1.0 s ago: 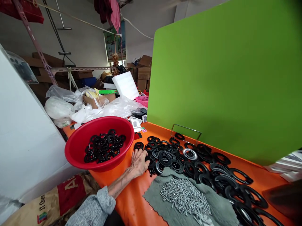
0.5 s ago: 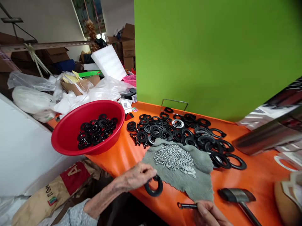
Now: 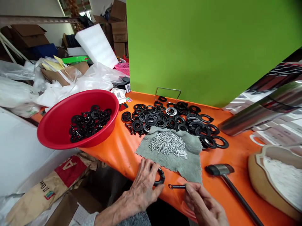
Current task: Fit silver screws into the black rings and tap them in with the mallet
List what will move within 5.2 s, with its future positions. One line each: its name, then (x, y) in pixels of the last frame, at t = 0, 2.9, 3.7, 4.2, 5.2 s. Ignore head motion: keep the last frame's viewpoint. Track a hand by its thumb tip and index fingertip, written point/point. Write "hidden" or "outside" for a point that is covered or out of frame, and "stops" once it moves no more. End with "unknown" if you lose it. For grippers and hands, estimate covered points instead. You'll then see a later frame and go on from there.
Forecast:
short black pin: (178, 186) (159, 174) (149, 169) hidden hidden
left hand: (160, 185)/(162, 170) (154, 174)/(159, 180) (152, 169)/(155, 173) (157, 169)/(156, 175) (157, 174)/(159, 177)
right hand: (183, 184)/(182, 189) (230, 197)/(230, 192) (177, 157)/(175, 154) (172, 158)/(172, 161) (157, 188)/(160, 166)

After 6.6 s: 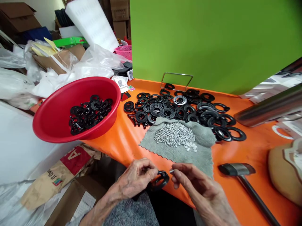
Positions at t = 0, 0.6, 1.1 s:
small silver screw: (172, 171) (166, 178) hidden
right hand: (175, 170)/(172, 168) (170, 178)/(166, 180) (166, 183)/(162, 168)

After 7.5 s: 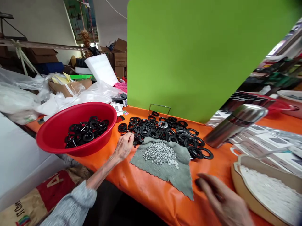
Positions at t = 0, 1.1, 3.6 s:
short black pin: hidden (128, 159) (160, 194)
left hand: (134, 136)/(137, 143) (127, 162)/(130, 160) (156, 197)/(159, 191)

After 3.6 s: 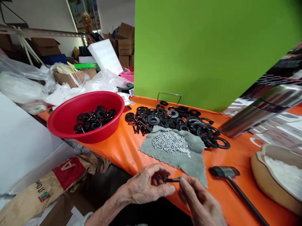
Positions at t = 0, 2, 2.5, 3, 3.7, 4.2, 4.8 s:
black plastic ring: hidden (161, 175) (160, 176) (162, 175) (161, 175) (159, 179) (155, 179)
short black pin: (173, 180) (163, 173) (163, 173) (162, 173) (162, 173) hidden hidden
left hand: (170, 183)/(172, 178) (160, 172)/(163, 178) (159, 172)/(162, 178) (159, 173)/(162, 178) (159, 173)/(162, 178) (157, 174)/(157, 178) (155, 175)/(155, 179)

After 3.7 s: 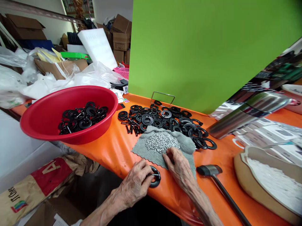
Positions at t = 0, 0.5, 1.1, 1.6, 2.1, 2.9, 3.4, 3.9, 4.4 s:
black plastic ring: (153, 177) (152, 183) (148, 183) (149, 179) (146, 171) (146, 173) (144, 182) (142, 184) (141, 190)
short black pin: (154, 175) hidden hidden (145, 174) (146, 167) (145, 169) hidden hidden hidden
small silver screw: hidden hidden hidden hidden hidden hidden hidden (154, 179) (149, 186)
left hand: (151, 175)/(154, 180) (149, 177)/(149, 182) (147, 179)/(147, 182) (146, 174)/(147, 178) (144, 169)/(147, 171) (143, 169)/(146, 174) (143, 178)/(142, 183) (140, 182)/(140, 186) (138, 185)/(139, 189)
right hand: (165, 153)/(167, 157) (168, 158)/(166, 160) (163, 180)/(163, 186) (163, 173)/(163, 179) (150, 170)/(147, 166) (168, 165)/(165, 162) (169, 160)/(168, 161) (157, 178)/(155, 176) (152, 190)/(150, 189)

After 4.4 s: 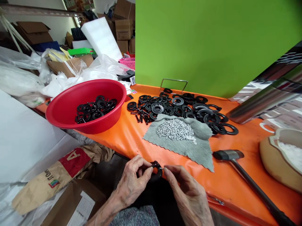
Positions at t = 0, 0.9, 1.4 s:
right hand: (166, 172)/(164, 171) (164, 177)/(160, 177) (163, 178)/(160, 179)

